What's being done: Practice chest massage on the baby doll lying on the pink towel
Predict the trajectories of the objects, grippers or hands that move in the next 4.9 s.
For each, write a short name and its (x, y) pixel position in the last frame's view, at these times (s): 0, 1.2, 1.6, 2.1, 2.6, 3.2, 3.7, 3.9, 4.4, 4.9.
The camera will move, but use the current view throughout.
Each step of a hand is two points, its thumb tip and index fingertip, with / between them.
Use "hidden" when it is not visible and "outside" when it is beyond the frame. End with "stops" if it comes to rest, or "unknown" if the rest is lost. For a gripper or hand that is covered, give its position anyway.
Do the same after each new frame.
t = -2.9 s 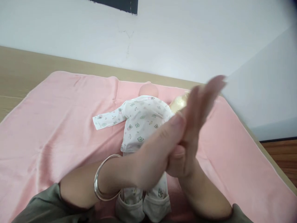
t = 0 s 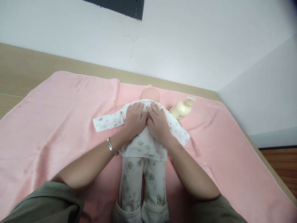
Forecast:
left hand: (145, 111)/(145, 106) (146, 114)/(144, 108) (145, 113)/(146, 109) (147, 119)/(149, 111) (145, 113)/(146, 106) (145, 113)/(146, 106) (146, 118)/(146, 108) (145, 119)/(146, 109) (150, 122)/(149, 110) (147, 116)/(145, 107)
right hand: (149, 117)/(146, 107) (152, 119)/(150, 109) (152, 119)/(153, 109) (155, 115)/(155, 106) (151, 116)/(151, 106) (151, 117)/(151, 106) (152, 117)/(151, 106) (150, 119)/(150, 107) (155, 114)/(153, 106) (152, 117)/(152, 109)

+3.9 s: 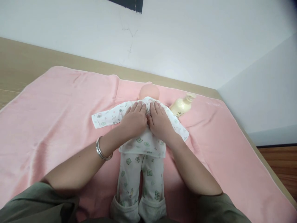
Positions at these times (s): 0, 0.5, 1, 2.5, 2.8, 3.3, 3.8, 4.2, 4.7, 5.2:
left hand: (144, 115)/(145, 106) (149, 118)/(148, 107) (146, 112)/(144, 104) (144, 110)/(145, 102) (145, 114)/(145, 102) (142, 109)/(144, 104) (147, 113)/(148, 105) (147, 113)/(145, 103) (143, 110)/(143, 105) (144, 110)/(145, 105)
right hand: (149, 115)/(150, 104) (154, 111)/(153, 103) (151, 113)/(152, 105) (152, 110)/(153, 102) (152, 111)/(153, 102) (146, 123)/(147, 108) (152, 115)/(154, 105) (153, 112)/(152, 103) (149, 117)/(148, 106) (148, 118)/(149, 106)

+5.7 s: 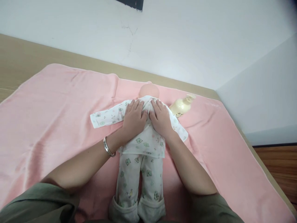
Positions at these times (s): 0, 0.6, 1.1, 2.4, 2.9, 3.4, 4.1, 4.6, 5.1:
left hand: (145, 111)/(143, 103) (144, 112)/(145, 105) (146, 114)/(144, 104) (144, 110)/(142, 102) (143, 109)/(142, 102) (143, 110)/(142, 102) (143, 108)/(142, 103) (142, 110)/(145, 105) (169, 93)/(175, 93)
right hand: (152, 111)/(151, 101) (149, 119)/(149, 106) (152, 112)/(152, 102) (150, 111)/(149, 101) (154, 113)/(150, 101) (150, 116)/(145, 105) (149, 115)/(144, 104) (150, 117)/(139, 107) (192, 97)/(192, 83)

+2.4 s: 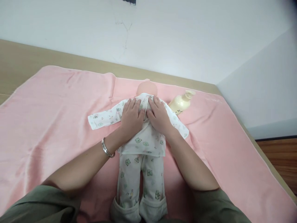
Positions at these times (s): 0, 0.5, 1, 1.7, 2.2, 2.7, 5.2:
left hand: (142, 109)/(140, 101) (141, 109)/(140, 101) (141, 109)/(140, 101) (140, 107)/(140, 102) (140, 109)/(143, 103) (166, 90)/(173, 91) (196, 134)/(185, 95)
right hand: (148, 110)/(148, 99) (152, 112)/(147, 100) (148, 115)/(143, 104) (148, 114)/(141, 103) (148, 116)/(137, 107) (190, 94)/(191, 78) (195, 115)/(181, 71)

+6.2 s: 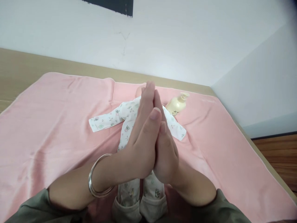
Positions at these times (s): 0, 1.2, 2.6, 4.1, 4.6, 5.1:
left hand: (155, 108)/(165, 84) (176, 119)/(173, 96) unknown
right hand: (155, 126)/(156, 86) (179, 108)/(161, 82) (151, 144)/(158, 94) (140, 120)/(139, 108) (142, 116)/(143, 106) (145, 112)/(148, 103)

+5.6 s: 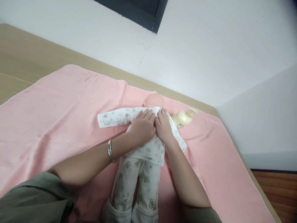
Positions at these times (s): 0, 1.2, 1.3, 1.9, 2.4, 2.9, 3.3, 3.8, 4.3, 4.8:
left hand: (152, 122)/(153, 113) (149, 120)/(150, 111) (150, 120)/(152, 111) (148, 115)/(148, 109) (148, 115)/(148, 108) (151, 120)/(150, 111) (148, 114)/(148, 112) (149, 117)/(150, 110) (151, 120)/(151, 111) (151, 120)/(151, 112)
right hand: (156, 117)/(155, 110) (154, 118)/(156, 110) (154, 118)/(157, 110) (153, 117)/(154, 109) (153, 117)/(155, 109) (154, 118)/(154, 109) (151, 124)/(152, 113) (153, 122)/(155, 112) (155, 118)/(157, 110) (156, 117)/(156, 111)

